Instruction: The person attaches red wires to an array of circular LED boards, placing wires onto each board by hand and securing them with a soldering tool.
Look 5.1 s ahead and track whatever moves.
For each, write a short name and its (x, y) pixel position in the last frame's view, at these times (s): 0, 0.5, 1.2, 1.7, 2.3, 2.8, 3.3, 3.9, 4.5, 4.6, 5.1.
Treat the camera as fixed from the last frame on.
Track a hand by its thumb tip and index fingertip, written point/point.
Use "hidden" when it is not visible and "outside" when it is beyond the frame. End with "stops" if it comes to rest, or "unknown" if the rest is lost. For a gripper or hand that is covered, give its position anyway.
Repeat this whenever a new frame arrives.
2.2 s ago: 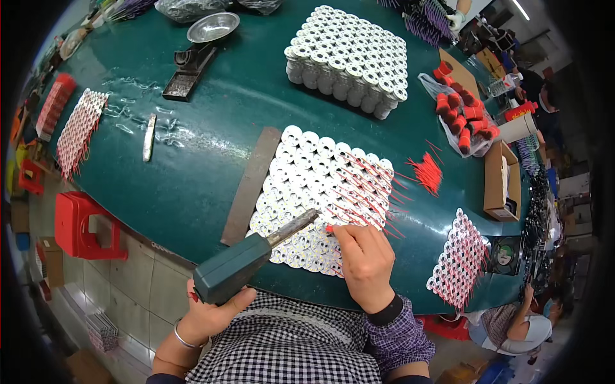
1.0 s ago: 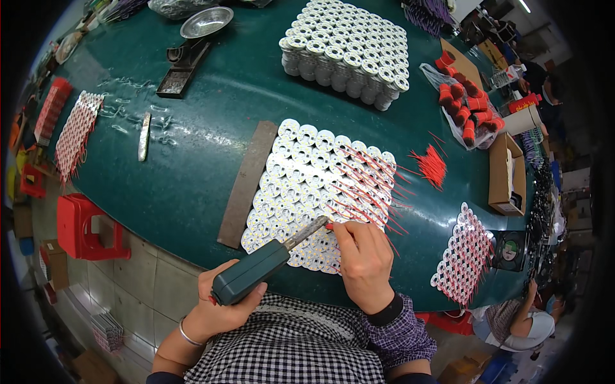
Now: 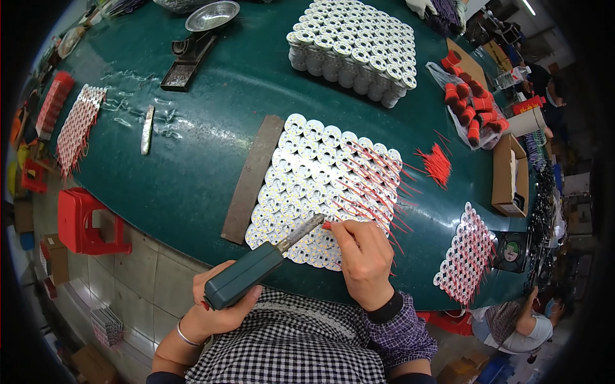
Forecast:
dark green soldering gun: (255, 266) (256, 267) (247, 270) (245, 272) (258, 276) (244, 281) (243, 280) (252, 282) stops
small bunch of red wires: (328, 226) (330, 225) (329, 226) (335, 248) (329, 241) (328, 240) (326, 246) (326, 243) (326, 243) (326, 243) (323, 248)
left hand: (258, 292)/(255, 276) (258, 293)/(254, 277) (254, 295)/(250, 278) (251, 298)/(248, 278) (258, 302)/(255, 287) (252, 307)/(248, 291) stops
right hand: (343, 238)/(337, 223) (342, 241)/(340, 224) (342, 241)/(341, 225) (352, 261)/(347, 245) (344, 253)/(339, 237) (345, 252)/(338, 236) (340, 258)/(335, 244) stops

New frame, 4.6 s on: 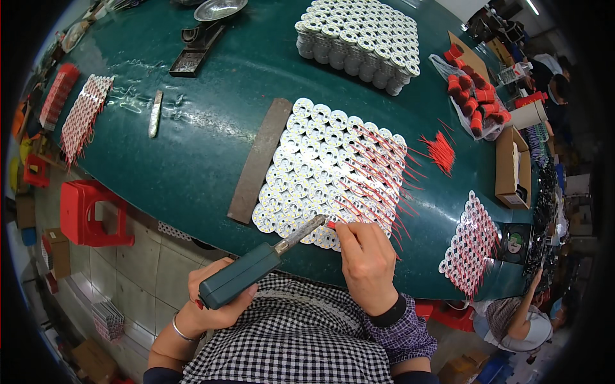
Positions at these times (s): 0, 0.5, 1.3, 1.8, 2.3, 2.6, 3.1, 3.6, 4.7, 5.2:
dark green soldering gun: (251, 267) (253, 266) (257, 267) (250, 268) (257, 266) (257, 266) (250, 266) (265, 262) (238, 268) (259, 277)
small bunch of red wires: (332, 226) (330, 230) (332, 227) (331, 227) (332, 226) (332, 226) (332, 227) (336, 223) (333, 238) (331, 239)
left hand: (253, 292)/(248, 278) (254, 291)/(251, 273) (257, 289)/(251, 275) (252, 292)/(249, 277) (256, 287)/(253, 274) (257, 288)/(252, 275) (254, 292)/(250, 272) (266, 284)/(263, 268) (253, 298)/(242, 277) (261, 299)/(258, 283)

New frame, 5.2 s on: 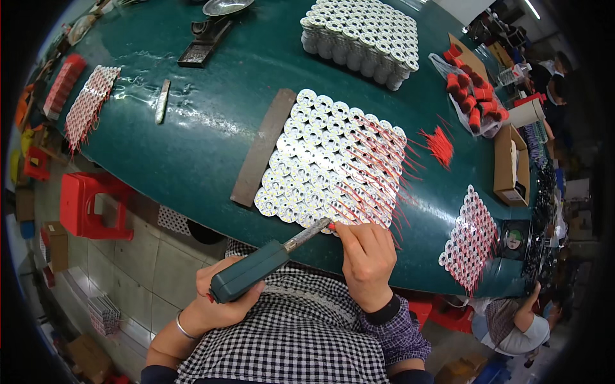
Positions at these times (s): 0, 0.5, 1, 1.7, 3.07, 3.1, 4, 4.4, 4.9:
dark green soldering gun: (259, 263) (261, 262) (243, 267) (254, 269) (244, 262) (243, 263) (237, 267) (239, 269) (229, 269)
small bunch of red wires: (332, 227) (333, 225) (330, 231) hidden (316, 219) (316, 219) (310, 223) stops
left hand: (260, 286)/(258, 269) (261, 284)/(256, 272) (248, 291)/(245, 275) (255, 287)/(248, 279) (245, 282)/(242, 271) (245, 283)/(241, 271) (241, 286)/(236, 271) (242, 286)/(236, 277) (237, 288)/(232, 274)

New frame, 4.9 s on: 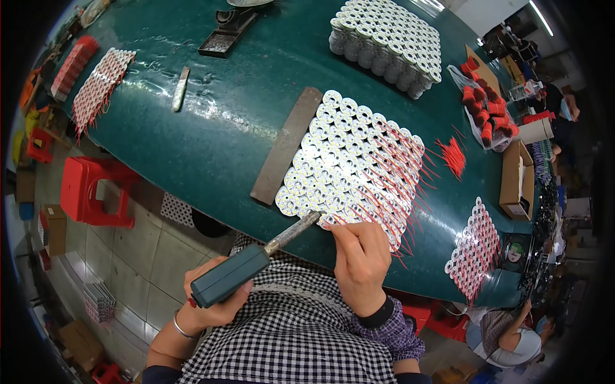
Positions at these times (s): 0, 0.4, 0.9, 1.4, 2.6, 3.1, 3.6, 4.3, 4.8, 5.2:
dark green soldering gun: (241, 267) (245, 264) (249, 268) (238, 265) (255, 250) (250, 251) (262, 247) (233, 261) (258, 236) (263, 234)
small bunch of red wires: (328, 227) (326, 228) (326, 225) (325, 224) (333, 207) (341, 205) (342, 204) (342, 203) (342, 188) (341, 188)
left hand: (248, 286)/(243, 272) (250, 281)/(245, 267) (251, 286)/(247, 275) (247, 282)/(243, 266) (258, 269)/(254, 257) (255, 268)/(251, 253) (262, 265)/(260, 250) (239, 271)/(237, 254) (260, 257)/(258, 242) (263, 251)/(261, 242)
right hand: (337, 236)/(336, 225) (338, 239)/(334, 227) (338, 235)/(333, 223) (337, 235)/(334, 223) (344, 219)/(341, 209) (348, 218)/(347, 205) (349, 217)/(348, 205) (349, 217)/(349, 205) (348, 201)/(348, 190) (348, 202)/(347, 190)

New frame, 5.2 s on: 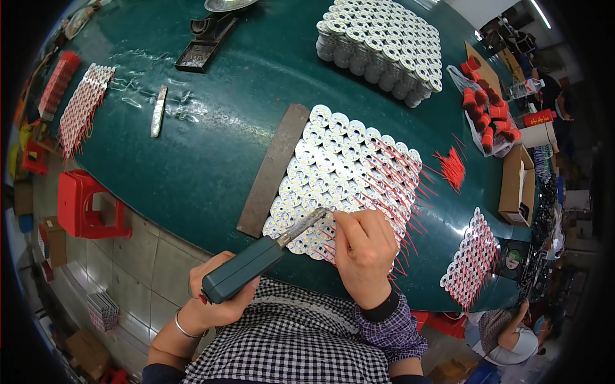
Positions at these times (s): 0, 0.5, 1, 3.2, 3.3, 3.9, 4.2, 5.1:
dark green soldering gun: (254, 262) (236, 272) (233, 274) (97, 247) hidden (131, 188) (193, 194) (214, 196)
small bunch of red wires: (332, 212) (338, 218) (331, 243) hidden hidden hidden hidden hidden
left hand: (255, 279)/(252, 270) (246, 291)/(242, 273) (244, 294)/(240, 277) (104, 268)/(75, 237) unknown
right hand: (339, 226)/(339, 215) (345, 232)/(347, 224) (337, 247)/(342, 245) (346, 212)/(352, 213) (341, 208)/(347, 209) (453, 159)/(453, 153) (445, 163)/(444, 158) (447, 163)/(447, 161)

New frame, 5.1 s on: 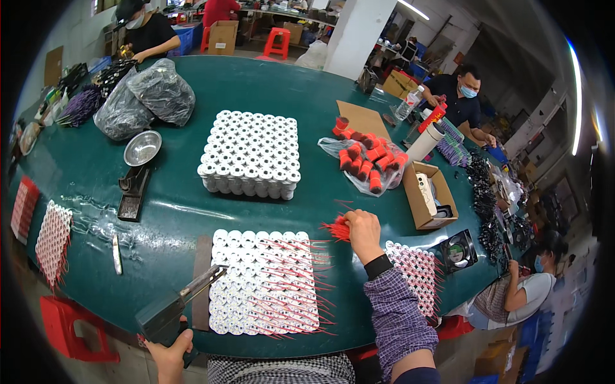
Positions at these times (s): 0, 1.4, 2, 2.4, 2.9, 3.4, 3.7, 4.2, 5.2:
dark green soldering gun: (171, 309) (189, 271) (192, 271) (190, 275) (206, 276) (213, 275) (216, 276) (210, 278) (213, 284)
small bunch of red wires: (341, 224) (261, 240) (283, 220) (275, 227) (258, 246) (256, 246) (256, 246) (256, 246) hidden
left hand: (187, 331)/(167, 310) (201, 294)/(192, 278) (206, 293)/(197, 281) (202, 296)/(194, 283) (215, 297)/(210, 289) (220, 296)/(215, 286) (221, 296)/(216, 287) (218, 299)/(211, 290) (217, 303)/(211, 294)
right hand: (346, 221)/(345, 219) (271, 243)/(266, 237) (290, 226)/(290, 222) (284, 234)/(281, 230) (270, 250)/(261, 241) stops

